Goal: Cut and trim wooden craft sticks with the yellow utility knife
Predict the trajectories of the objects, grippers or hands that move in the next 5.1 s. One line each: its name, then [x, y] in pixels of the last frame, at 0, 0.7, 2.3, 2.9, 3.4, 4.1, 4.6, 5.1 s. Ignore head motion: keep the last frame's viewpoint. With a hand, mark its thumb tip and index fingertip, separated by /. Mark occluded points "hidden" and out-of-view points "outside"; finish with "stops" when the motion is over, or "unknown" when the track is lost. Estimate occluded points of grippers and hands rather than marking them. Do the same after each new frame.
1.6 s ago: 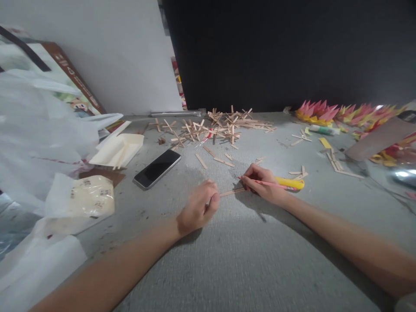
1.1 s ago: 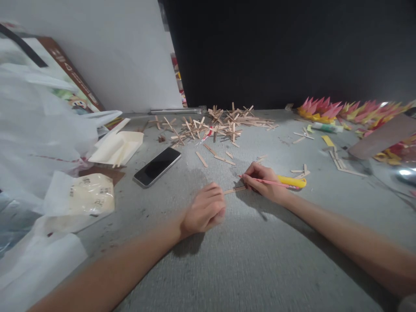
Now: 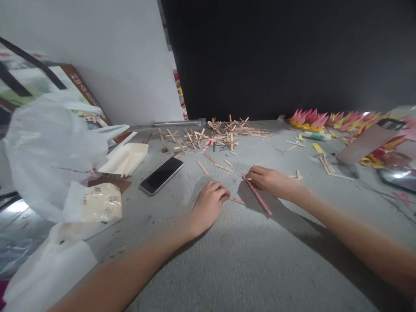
yellow utility knife: hidden [283, 183] [249, 203] [249, 203] [238, 199] [250, 182] [260, 191] [262, 201]
wooden craft stick: [236, 200] [237, 203] [235, 209] [234, 209] [228, 208] [208, 171] [234, 173] [235, 179]
left hand: [227, 195]/[229, 199] [239, 212]/[240, 192] [233, 221]/[246, 194] [233, 222]/[245, 193] [232, 219]/[246, 196] [211, 178]/[212, 168] [239, 184]/[232, 165] [239, 188]/[238, 175]
right hand: [253, 182]/[248, 182] [282, 185]/[280, 187] [251, 206]/[256, 202] [251, 206]/[258, 201] [243, 195]/[248, 197] [244, 186]/[256, 191] [256, 196]/[252, 184] [256, 201]/[247, 194]

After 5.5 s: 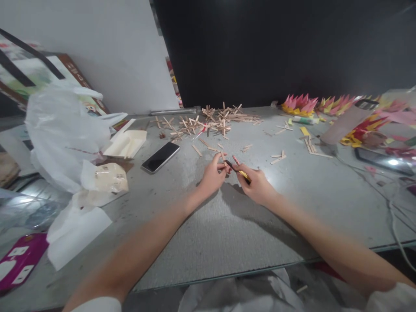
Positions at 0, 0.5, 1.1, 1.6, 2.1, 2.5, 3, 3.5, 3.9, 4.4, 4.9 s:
yellow utility knife: [241, 172] [243, 173] [243, 173] [242, 174] [243, 174] [242, 173] [242, 171] [240, 170] [241, 169] [251, 162] [253, 161]
wooden craft stick: [225, 162] [225, 163] [226, 163] [226, 164] [227, 163] [226, 163] [226, 161] [226, 157] [226, 158] [226, 156] [232, 178]
left hand: [228, 167]/[228, 156] [228, 168]/[229, 157] [227, 168]/[229, 156] [226, 169]/[231, 159] [226, 169]/[231, 158] [226, 168]/[231, 159] [225, 165]/[229, 156] [230, 164]/[228, 157] [230, 164]/[229, 154] [229, 161]/[225, 160] [224, 177]/[224, 178]
right hand: [240, 175]/[233, 170] [239, 176]/[233, 172] [240, 177]/[234, 173] [240, 177]/[234, 173] [240, 177]/[235, 173] [240, 177]/[235, 172] [241, 176]/[236, 170] [239, 174]/[237, 166] [241, 175]/[237, 167] [251, 167]/[248, 158] [252, 166]/[246, 157]

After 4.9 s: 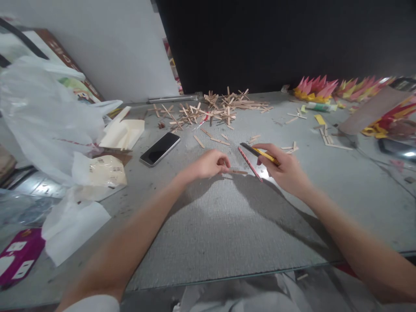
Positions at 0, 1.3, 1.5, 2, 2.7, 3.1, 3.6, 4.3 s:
yellow utility knife: [261, 153] [255, 174] [254, 175] [242, 172] [245, 152] [242, 162] [243, 166] [241, 166]
wooden craft stick: [237, 172] [240, 176] [239, 176] [238, 177] [225, 145] [222, 146] [223, 152] [224, 153]
left hand: [227, 171]/[228, 171] [231, 174]/[229, 174] [231, 174]/[229, 173] [231, 174]/[228, 174] [220, 153]/[220, 139] [228, 155]/[226, 142] [227, 158]/[230, 145] [227, 160]/[230, 144]
right hand: [261, 159]/[254, 149] [253, 175]/[244, 175] [253, 176]/[244, 176] [247, 170]/[247, 177] [248, 155]/[238, 150] [244, 165]/[234, 156] [245, 172]/[235, 160] [246, 175]/[236, 161]

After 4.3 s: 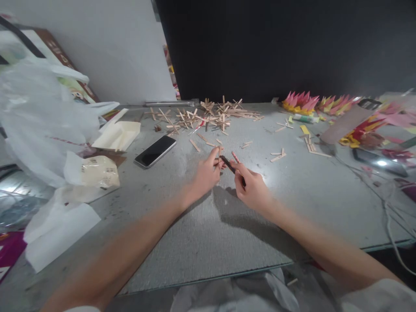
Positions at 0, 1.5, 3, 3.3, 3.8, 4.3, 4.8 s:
yellow utility knife: [235, 170] [233, 172] [247, 162] [248, 163] [249, 161] [247, 170] [244, 172]
wooden craft stick: [219, 157] [218, 158] [211, 152] [212, 152] [224, 160] [225, 173] [225, 173]
left hand: [221, 164]/[224, 149] [223, 165]/[223, 151] [221, 157]/[207, 137] [223, 159]/[210, 140] [228, 173]/[227, 150] [230, 186]/[231, 166] [231, 187]/[232, 166]
right hand: [239, 178]/[229, 165] [237, 181]/[228, 166] [248, 166]/[241, 159] [247, 166]/[241, 159] [251, 165]/[244, 158] [246, 172]/[238, 171] [243, 172]/[235, 172]

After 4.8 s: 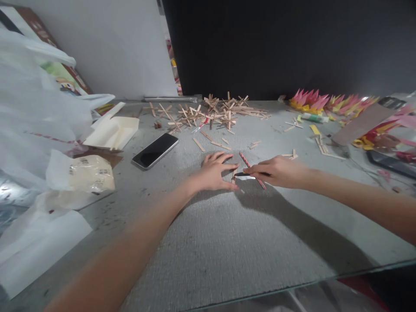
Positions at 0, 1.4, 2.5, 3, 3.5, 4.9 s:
yellow utility knife: [255, 174] [254, 175] [240, 173] [239, 173] [253, 158] [255, 175]
right hand: [255, 174]/[244, 175] [258, 177]/[246, 174] [247, 172]/[248, 177] [245, 173]/[246, 176] [252, 160]/[245, 157] [255, 176]/[246, 174]

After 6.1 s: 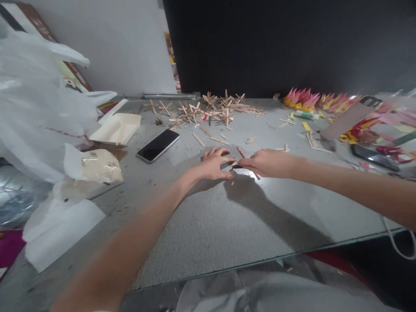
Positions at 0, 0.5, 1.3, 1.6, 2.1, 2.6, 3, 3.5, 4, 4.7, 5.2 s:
yellow utility knife: [244, 166] [251, 167] [250, 167] [250, 168] [244, 167] [240, 165] [245, 163] [255, 165] [249, 151] [255, 150] [248, 155]
wooden craft stick: [233, 167] [233, 166] [232, 167] [232, 167] [232, 167] [231, 168] [233, 167] [231, 166] [234, 159] [230, 153] [233, 158]
left hand: [235, 178]/[237, 163] [233, 178]/[236, 162] [234, 178]/[237, 162] [234, 178]/[236, 162] [234, 178]/[237, 162] [235, 179]/[235, 162] [234, 178]/[236, 161] [233, 179]/[235, 161] [237, 172]/[237, 152] [237, 160]/[227, 150] [232, 153]/[223, 156]
right hand: [246, 168]/[242, 169] [249, 169]/[240, 168] [249, 168]/[240, 167] [249, 169]/[241, 168] [247, 168]/[242, 169] [246, 167]/[243, 171] [242, 167]/[243, 169] [246, 159]/[250, 166] [243, 157]/[247, 159] [247, 156]/[253, 158] [241, 163]/[246, 163]

